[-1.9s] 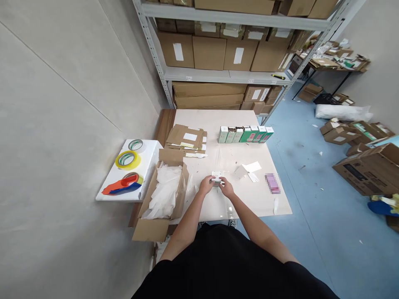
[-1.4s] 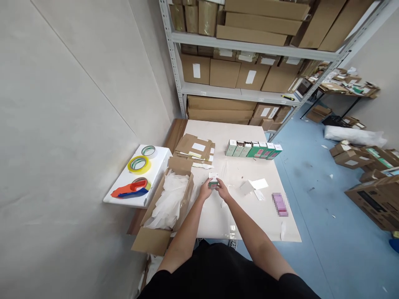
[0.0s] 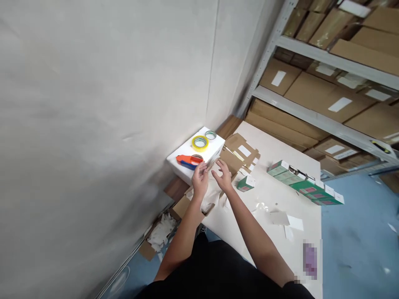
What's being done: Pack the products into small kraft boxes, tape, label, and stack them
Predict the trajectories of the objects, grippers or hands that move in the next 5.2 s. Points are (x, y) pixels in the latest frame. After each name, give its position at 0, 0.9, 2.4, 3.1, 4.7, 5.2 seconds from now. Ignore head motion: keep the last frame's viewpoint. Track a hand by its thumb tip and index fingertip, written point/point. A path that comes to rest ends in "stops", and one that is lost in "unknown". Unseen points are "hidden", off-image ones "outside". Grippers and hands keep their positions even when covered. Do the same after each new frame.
orange and blue tape dispenser: (190, 161) (233, 166) hidden (277, 252) stops
left hand: (206, 169)/(205, 162) (211, 169)/(210, 162) (298, 230)/(297, 224) (271, 193)/(271, 188) (236, 154)/(237, 152) (235, 152)/(233, 148)
right hand: (213, 171)/(215, 161) (233, 176)/(232, 173) unknown

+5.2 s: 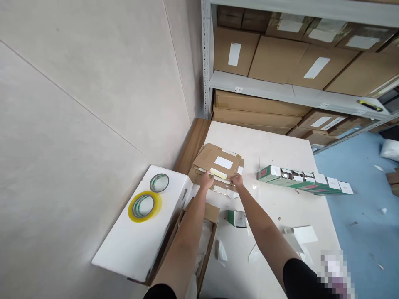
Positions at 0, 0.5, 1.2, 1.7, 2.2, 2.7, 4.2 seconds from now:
small kraft box with white label: (220, 164) (227, 169) (293, 187) (295, 239) (269, 271) (271, 285) (279, 278)
left hand: (213, 177)/(211, 171) (210, 172)/(208, 167) (255, 196)/(248, 185) (269, 245)/(261, 225) (252, 287)/(240, 267) outside/(242, 272) (268, 287)/(260, 260)
right hand: (228, 176)/(233, 176) (246, 187)/(249, 185) (332, 232)/(334, 220) (339, 285)/(336, 268) (301, 298)/(301, 275) outside/(304, 277) outside/(301, 290)

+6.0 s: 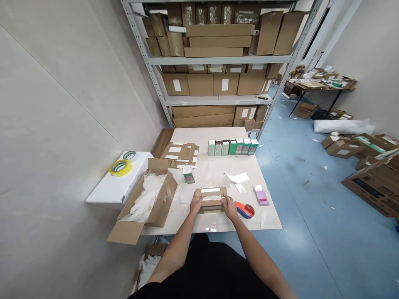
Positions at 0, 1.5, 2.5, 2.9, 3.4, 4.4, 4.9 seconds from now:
orange and blue tape dispenser: (244, 210) (244, 210) (244, 210) (244, 210) (243, 212) (226, 196) (226, 197)
small kraft box with white label: (211, 199) (204, 198) (201, 211) (212, 199) (212, 199) (217, 204) (217, 208)
right hand: (222, 199)/(223, 194) (215, 199)/(216, 193) (210, 206)/(211, 200) (219, 198)/(221, 193) (241, 217)/(243, 212) (223, 202)/(224, 198) (223, 203)/(224, 198)

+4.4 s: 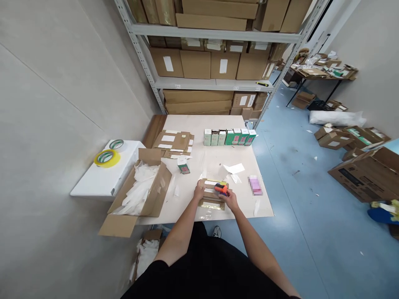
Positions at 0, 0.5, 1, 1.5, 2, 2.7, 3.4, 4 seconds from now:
left hand: (207, 186)/(201, 179) (216, 192)/(216, 183) (216, 177)/(218, 181) (212, 175)/(212, 179) (203, 178)/(204, 181) (204, 180)/(204, 183) (188, 183)/(188, 185) (208, 187)/(206, 189)
right hand: (219, 195)/(220, 190) (219, 195)/(219, 190) (219, 196)/(219, 190) (216, 194)/(218, 190) (215, 193)/(216, 186) (218, 187)/(220, 185) (217, 187)/(219, 185) (222, 187)/(222, 184)

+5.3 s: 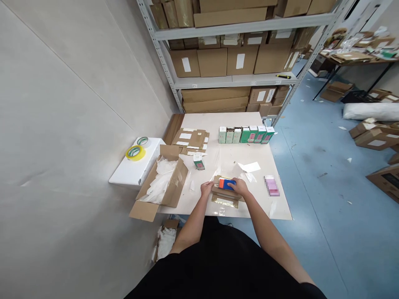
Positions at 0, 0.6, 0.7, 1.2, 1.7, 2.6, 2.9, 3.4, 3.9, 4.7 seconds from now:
orange and blue tape dispenser: (227, 184) (225, 183) (225, 183) (224, 183) (224, 182) (224, 182) (224, 183) (230, 185) (259, 191) (256, 194)
right hand: (228, 183)/(230, 182) (225, 182)/(229, 183) (225, 182)/(229, 183) (225, 182)/(229, 182) (225, 182)/(229, 181) (223, 181)/(228, 181) (224, 183)/(230, 182) (230, 185)/(236, 184) (260, 191)/(266, 192) (258, 196)/(260, 198)

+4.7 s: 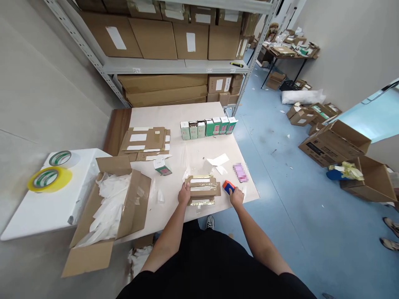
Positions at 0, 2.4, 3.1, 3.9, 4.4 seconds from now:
small kraft box with white label: (203, 189) (196, 187) (198, 180) (196, 184) (195, 183)
left hand: (187, 183)/(185, 183) (187, 195)/(179, 185) (183, 200)/(178, 185) (192, 198)/(189, 191) (188, 195)/(188, 196)
right hand: (231, 189)/(233, 189) (208, 190)/(209, 184) (218, 184)/(217, 180) (205, 195)/(205, 180) (203, 186)/(205, 177)

